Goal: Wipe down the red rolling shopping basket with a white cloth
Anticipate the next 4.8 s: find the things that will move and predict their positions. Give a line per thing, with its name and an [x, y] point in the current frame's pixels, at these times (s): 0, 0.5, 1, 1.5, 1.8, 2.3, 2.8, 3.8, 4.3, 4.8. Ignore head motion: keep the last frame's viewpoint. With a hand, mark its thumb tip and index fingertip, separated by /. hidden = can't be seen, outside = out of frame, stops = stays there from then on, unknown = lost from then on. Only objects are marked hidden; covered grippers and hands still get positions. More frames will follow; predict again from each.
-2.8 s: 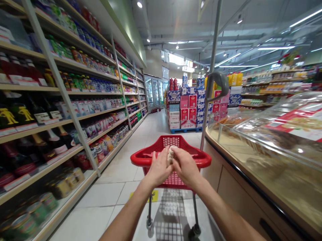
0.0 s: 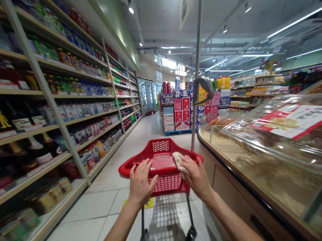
red rolling shopping basket: [162, 167] [164, 167] [164, 167] [165, 167] [166, 166] [166, 167] [166, 168] [166, 167] [166, 167] [166, 176]
white cloth: [179, 161] [187, 161] [183, 161] [199, 157] [172, 166] [179, 162] [195, 158] [177, 162] [164, 166] [183, 160]
left hand: [155, 175]/[154, 162] [157, 174]/[155, 161] [160, 173]/[158, 161] [160, 173]/[158, 161] [161, 173]/[160, 161] [164, 173]/[162, 160] [164, 174]/[163, 161] [159, 174]/[157, 162] [153, 173]/[149, 164] [160, 180]/[153, 178]
right hand: [187, 171]/[181, 165] [190, 169]/[187, 164] [192, 167]/[185, 158] [200, 163]/[195, 155] [177, 174]/[172, 165] [184, 170]/[180, 160] [196, 165]/[191, 156] [181, 170]/[175, 160] [173, 173]/[165, 163] [185, 169]/[179, 159]

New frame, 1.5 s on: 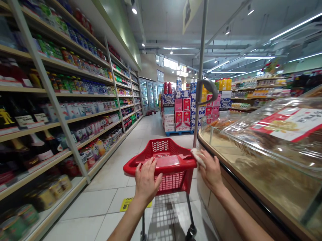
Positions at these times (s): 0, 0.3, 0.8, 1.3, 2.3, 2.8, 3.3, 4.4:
red rolling shopping basket: [164, 166] [164, 166] [165, 166] [165, 167] [165, 166] [165, 167] [165, 175] [158, 203]
white cloth: [197, 157] [170, 165] [178, 161] [194, 158] [175, 161] [163, 165] [182, 160] [188, 208]
left hand: [159, 172]/[157, 160] [160, 172]/[158, 160] [163, 172]/[161, 160] [163, 173]/[161, 160] [158, 173]/[156, 161] [151, 172]/[148, 163] [159, 179]/[152, 177] [171, 204]/[167, 186]
right hand: [198, 163]/[194, 155] [176, 174]/[171, 164] [182, 169]/[178, 159] [194, 165]/[190, 155] [180, 170]/[174, 159] [171, 172]/[164, 162] [184, 169]/[178, 158] [196, 230]/[184, 217]

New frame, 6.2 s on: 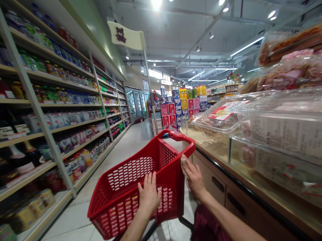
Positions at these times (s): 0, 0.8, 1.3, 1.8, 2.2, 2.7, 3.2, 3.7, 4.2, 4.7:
white cloth: [184, 161] [188, 159] [186, 158] [184, 161] [193, 142] [182, 147] [167, 161] [172, 156] [179, 148] [159, 168]
left hand: [156, 192]/[154, 173] [155, 192]/[153, 172] [156, 192]/[153, 172] [155, 193]/[153, 173] [156, 193]/[153, 173] [154, 195]/[153, 173] [150, 199]/[151, 178] [151, 199]/[149, 178] [153, 198]/[152, 177] [140, 204]/[140, 185]
right hand: [190, 172]/[182, 163] [193, 169]/[188, 160] [193, 170]/[186, 160] [192, 172]/[183, 163] [194, 150]/[189, 142] [185, 155]/[178, 149] [175, 165]/[168, 160] [176, 161]/[170, 155] [180, 157]/[174, 150] [164, 173]/[156, 166]

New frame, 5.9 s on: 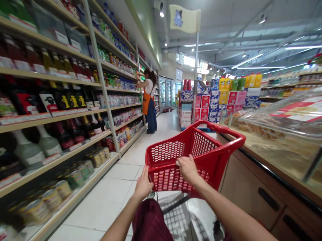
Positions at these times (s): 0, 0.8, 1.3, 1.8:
red rolling shopping basket: [187, 161] [189, 156] [185, 153] [180, 147]
white cloth: [178, 163] [165, 175] [181, 181] [177, 164]
left hand: [150, 182]/[149, 165] [157, 175]/[162, 163] [162, 167]/[164, 157] [168, 153]/[169, 155]
right hand: [180, 162]/[176, 160] [167, 184]/[163, 178] [179, 180]/[174, 177] [181, 166]/[176, 162]

